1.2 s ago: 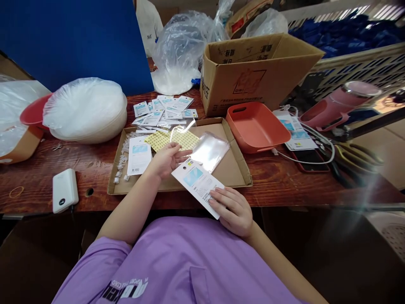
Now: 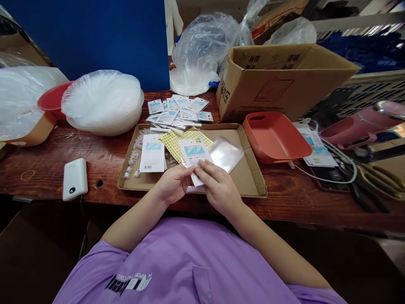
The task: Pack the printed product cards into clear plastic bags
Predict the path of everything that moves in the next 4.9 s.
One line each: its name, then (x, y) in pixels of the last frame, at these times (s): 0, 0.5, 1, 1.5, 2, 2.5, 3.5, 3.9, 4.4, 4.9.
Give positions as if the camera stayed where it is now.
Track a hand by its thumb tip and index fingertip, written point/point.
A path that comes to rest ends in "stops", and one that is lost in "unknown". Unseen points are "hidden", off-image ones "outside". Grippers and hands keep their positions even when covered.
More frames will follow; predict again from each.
printed product card: (196, 159) (179, 157) (160, 131) (168, 124) stops
clear plastic bag: (196, 160) (180, 160) (161, 136) (168, 127) stops
printed product card: (153, 155) (153, 155) (153, 155) (155, 157) (178, 176) (221, 184) (225, 184) (220, 183) (215, 174) (199, 163)
clear plastic bag: (226, 155) (226, 155) (226, 155) (226, 155) (226, 155) (225, 154) (218, 138) (204, 145) (194, 142) (194, 151)
left hand: (195, 166)/(201, 157) (187, 182)/(190, 156) (165, 163)/(166, 139) (143, 167)/(148, 154) (150, 155)/(153, 146) (220, 157)/(215, 152) (213, 144)/(215, 142) (201, 144)/(206, 142) (193, 152)/(199, 146) (197, 161)/(202, 149)
right hand: (203, 181)/(194, 166) (188, 181)/(177, 163) (160, 146)/(160, 134) (151, 176)/(147, 164) (194, 192)/(182, 185) (242, 204)/(229, 198) (241, 210)/(232, 206) (238, 209)/(229, 206) (230, 199)/(218, 195) (210, 186)/(203, 173)

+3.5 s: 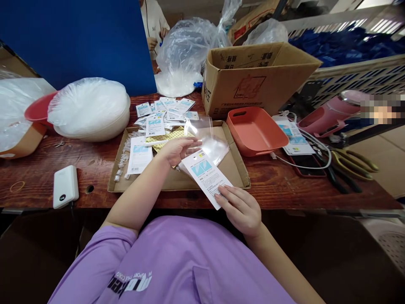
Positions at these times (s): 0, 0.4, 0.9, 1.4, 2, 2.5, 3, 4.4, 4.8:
printed product card: (208, 178) (203, 177) (196, 169) (178, 159) (170, 169) (168, 144) (146, 117) (144, 120) (144, 120)
clear plastic bag: (199, 135) (185, 143) (173, 141) (173, 149) (165, 146) (166, 148) (146, 122) stops
printed product card: (140, 158) (140, 158) (140, 158) (140, 158) (140, 158) (140, 158) (140, 158) (145, 198) (146, 173)
clear plastic bag: hidden hidden hidden hidden hidden (176, 176) (108, 154) (124, 150) (122, 153)
left hand: (195, 141)/(197, 140) (183, 143)/(188, 141) (175, 150)/(181, 144) (179, 158)/(184, 147) (171, 163)/(171, 146) (167, 173)/(171, 157) (122, 162)/(116, 150) (108, 155)/(125, 149) (114, 157)/(129, 150)
right hand: (224, 201)/(214, 198) (221, 200)/(211, 198) (213, 191)/(200, 189) (193, 181)/(183, 169) (178, 184)/(172, 171) (167, 166)/(179, 138) (149, 131)/(158, 113) (166, 206)/(162, 210) (162, 194)/(150, 193)

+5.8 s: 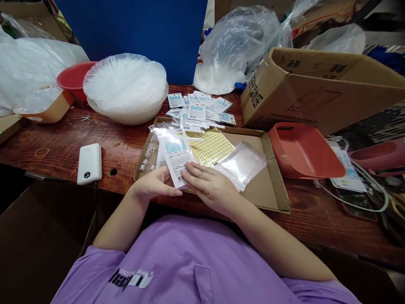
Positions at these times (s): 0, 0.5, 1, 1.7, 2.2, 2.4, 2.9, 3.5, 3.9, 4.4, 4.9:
printed product card: (177, 159) (174, 148) (196, 114) (198, 109) stops
clear plastic bag: (172, 148) (174, 150) (196, 117) (198, 112) stops
printed product card: hidden hidden (169, 158) (175, 158) (173, 156) (221, 173) (249, 198) (247, 200) (243, 204) (232, 196) (223, 179)
clear plastic bag: (243, 165) (243, 165) (243, 165) (243, 165) (243, 165) (243, 165) (249, 159) (254, 153) (239, 151) (213, 143) (209, 157)
left hand: (181, 195)/(192, 167) (185, 187)/(194, 167) (164, 165)/(166, 158) (159, 158)/(158, 158) (154, 160)/(170, 161) (161, 170)/(148, 155) unknown
right hand: (190, 183)/(180, 174) (184, 174)/(176, 162) (188, 133)/(189, 124) (180, 173)/(170, 168) (179, 173)/(170, 167) (233, 196)/(231, 191) (267, 222)/(259, 219) (264, 224)/(257, 223) (260, 230)/(254, 233) (251, 225)/(245, 227) (235, 211)/(225, 203)

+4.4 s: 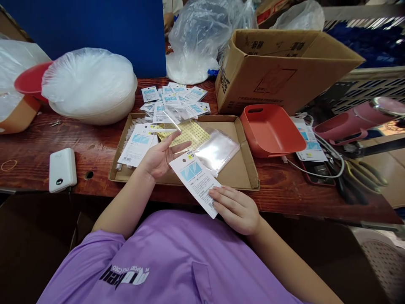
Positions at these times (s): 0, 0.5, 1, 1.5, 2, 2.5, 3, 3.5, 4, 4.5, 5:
printed product card: (198, 182) (189, 167) (175, 146) (168, 151) (164, 162) (167, 159) (177, 158) (176, 170) (168, 169) (162, 164) (161, 138)
clear plastic bag: (177, 133) (173, 148) (173, 150) (161, 154) (162, 152) (159, 150) (169, 151) (168, 160) (160, 161) (161, 166) (161, 145)
clear plastic bag: hidden hidden hidden hidden hidden hidden hidden hidden hidden (159, 207) (155, 198)
left hand: (173, 134)/(181, 131) (166, 143)/(170, 134) (173, 165)/(181, 154) (158, 152)/(165, 149) (167, 162)/(168, 151) (166, 143)/(165, 135) (176, 140)/(176, 137) (161, 153)/(160, 138) (154, 159)/(151, 135) (156, 172)/(155, 147) (156, 181)/(158, 155)
right hand: (217, 206)/(211, 208) (203, 195)/(192, 189) (188, 172)/(174, 164) (167, 179)/(163, 167) (166, 180)/(159, 164) (172, 174)/(164, 159) (185, 179)/(178, 163) (192, 188)/(181, 181) (183, 188)/(170, 183) (165, 195)/(161, 172) (161, 166)/(174, 134)

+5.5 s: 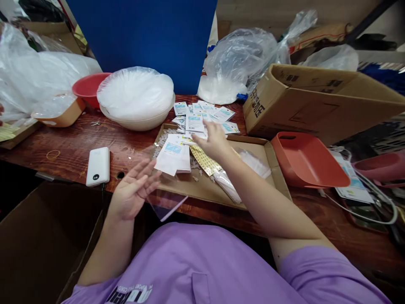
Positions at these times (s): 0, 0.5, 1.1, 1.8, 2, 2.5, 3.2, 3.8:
printed product card: (170, 156) (170, 154) (174, 219) (199, 217) (200, 217) (201, 219) (186, 187) (181, 177)
clear plastic bag: (158, 187) (129, 174) (172, 159) (154, 155) (166, 165) (162, 156) (169, 160) (177, 172)
left hand: (149, 174)/(148, 160) (112, 174)/(109, 155) (146, 163)/(165, 154) (162, 168)/(165, 159) (153, 163)/(159, 163) (159, 166)/(170, 163) (169, 169)/(177, 165) (182, 181)/(190, 177)
right hand: (189, 138)/(198, 124) (179, 171)/(167, 162) (200, 234)/(196, 239) (223, 225)/(217, 230) unknown

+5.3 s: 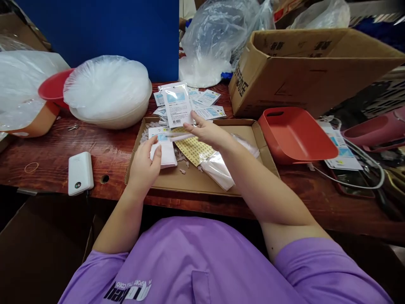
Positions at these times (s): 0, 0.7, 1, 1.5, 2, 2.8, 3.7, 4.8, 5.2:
printed product card: (163, 149) (186, 177) (183, 163) (204, 177) (243, 185) (243, 176) (210, 164) (211, 144) (164, 113)
clear plastic bag: (229, 160) (229, 160) (229, 160) (229, 160) (240, 146) (220, 145) (200, 151) (210, 150) (164, 118)
clear plastic bag: hidden hidden hidden hidden hidden hidden hidden (196, 173) (137, 153)
left hand: (162, 149)/(158, 136) (197, 139)/(200, 138) (215, 104)/(216, 104) (196, 144)/(198, 144) (234, 155)/(222, 147) (217, 153)/(221, 149) (217, 168)/(220, 160) (198, 181)/(203, 166) (149, 160)/(143, 150)
right hand: (183, 127)/(184, 112) (201, 189)/(187, 183) (194, 175)/(181, 169) (226, 188)/(210, 180) (269, 204)/(252, 191) (260, 194)/(259, 188) (228, 186)/(216, 174) (202, 171)/(225, 142) (163, 129)/(173, 108)

